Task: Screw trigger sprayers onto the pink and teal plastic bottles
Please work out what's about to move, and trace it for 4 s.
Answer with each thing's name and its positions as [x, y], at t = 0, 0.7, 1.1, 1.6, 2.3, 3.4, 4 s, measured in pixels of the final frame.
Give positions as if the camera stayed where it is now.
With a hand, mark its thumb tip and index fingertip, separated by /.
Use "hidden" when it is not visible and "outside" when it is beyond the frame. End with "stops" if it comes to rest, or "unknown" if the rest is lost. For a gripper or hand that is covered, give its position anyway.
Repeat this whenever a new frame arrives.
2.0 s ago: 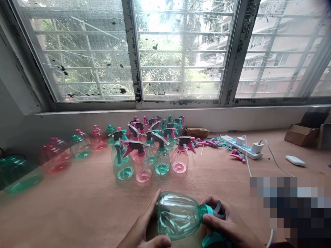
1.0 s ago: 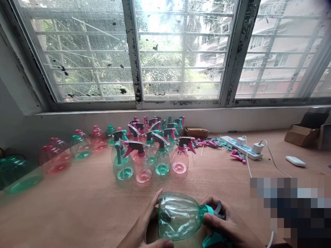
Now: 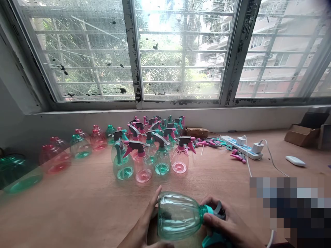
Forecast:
left hand: [170, 245]/[160, 188] [168, 236]/[160, 189] [170, 240]/[159, 188] [170, 244]/[160, 188] [169, 243]/[160, 191] [168, 244]/[162, 190] [164, 223]/[162, 190]

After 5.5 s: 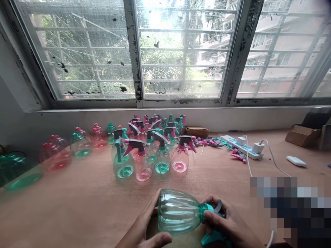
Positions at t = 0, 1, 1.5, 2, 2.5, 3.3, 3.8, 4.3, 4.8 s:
left hand: [168, 235]/[160, 188] [170, 240]/[162, 190] [168, 240]/[161, 191] [168, 237]/[161, 189] [167, 230]/[163, 186] [167, 228]/[162, 188] [166, 223]/[165, 188] [166, 237]/[165, 191] [169, 243]/[162, 190]

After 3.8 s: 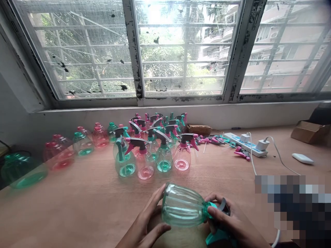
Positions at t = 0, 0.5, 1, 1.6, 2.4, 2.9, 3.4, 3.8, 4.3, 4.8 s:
teal plastic bottle: [183, 205] [182, 213] [183, 216] [183, 214] [183, 214] [183, 213] [183, 212] [183, 213] [183, 217] [176, 204]
teal and gray trigger sprayer: [220, 218] [220, 221] [221, 222] [221, 222] [221, 223] [221, 222] [221, 222] [221, 223] [221, 224] [212, 214]
left hand: [168, 222]/[167, 186] [169, 236]/[167, 189] [171, 242]/[163, 188] [170, 236]/[166, 188] [170, 235]/[164, 187] [171, 235]/[165, 187] [171, 237]/[165, 188] [171, 242]/[166, 188] outside/[166, 190] [163, 222]/[158, 183]
right hand: [207, 207]/[205, 209] [207, 209]/[206, 212] [207, 211]/[207, 215] [207, 212]/[206, 215] [207, 212]/[207, 215] [208, 212]/[208, 217] [208, 208]/[207, 217] [209, 209]/[208, 218] [210, 209]/[203, 212] [210, 200]/[204, 204]

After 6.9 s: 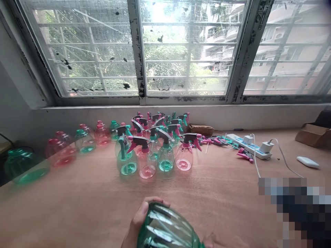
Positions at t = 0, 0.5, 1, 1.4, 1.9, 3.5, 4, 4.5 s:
teal plastic bottle: [167, 230] [172, 224] [177, 217] [220, 170] [196, 146] [192, 152] [190, 152] [189, 152]
teal and gray trigger sprayer: hidden hidden [226, 215] [232, 144] [203, 126] [198, 132] [196, 131] [193, 130]

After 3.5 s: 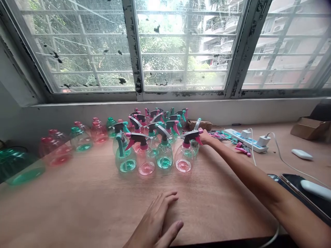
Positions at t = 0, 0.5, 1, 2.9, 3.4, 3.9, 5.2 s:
teal plastic bottle: [21, 167] [21, 167] [21, 167] hidden hidden hidden [184, 193]
teal and gray trigger sprayer: hidden hidden hidden [209, 145] [209, 145] [209, 145] [239, 171]

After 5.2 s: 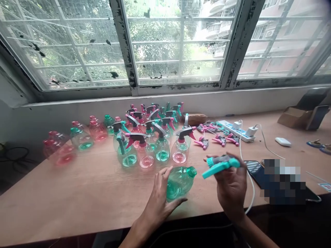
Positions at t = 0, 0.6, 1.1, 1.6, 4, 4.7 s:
teal plastic bottle: [179, 183] [170, 183] [168, 185] [175, 190] hidden [175, 187]
teal and gray trigger sprayer: [221, 165] [202, 183] [204, 195] [210, 184] stops
left hand: [184, 198]/[175, 167] [163, 178]/[158, 169] [160, 179]/[154, 170] [179, 210]/[164, 172] unknown
right hand: [215, 165]/[227, 155] [189, 182]/[191, 178] [188, 196]/[190, 190] [195, 183]/[194, 186] [197, 186]/[194, 182] [196, 187]/[194, 183]

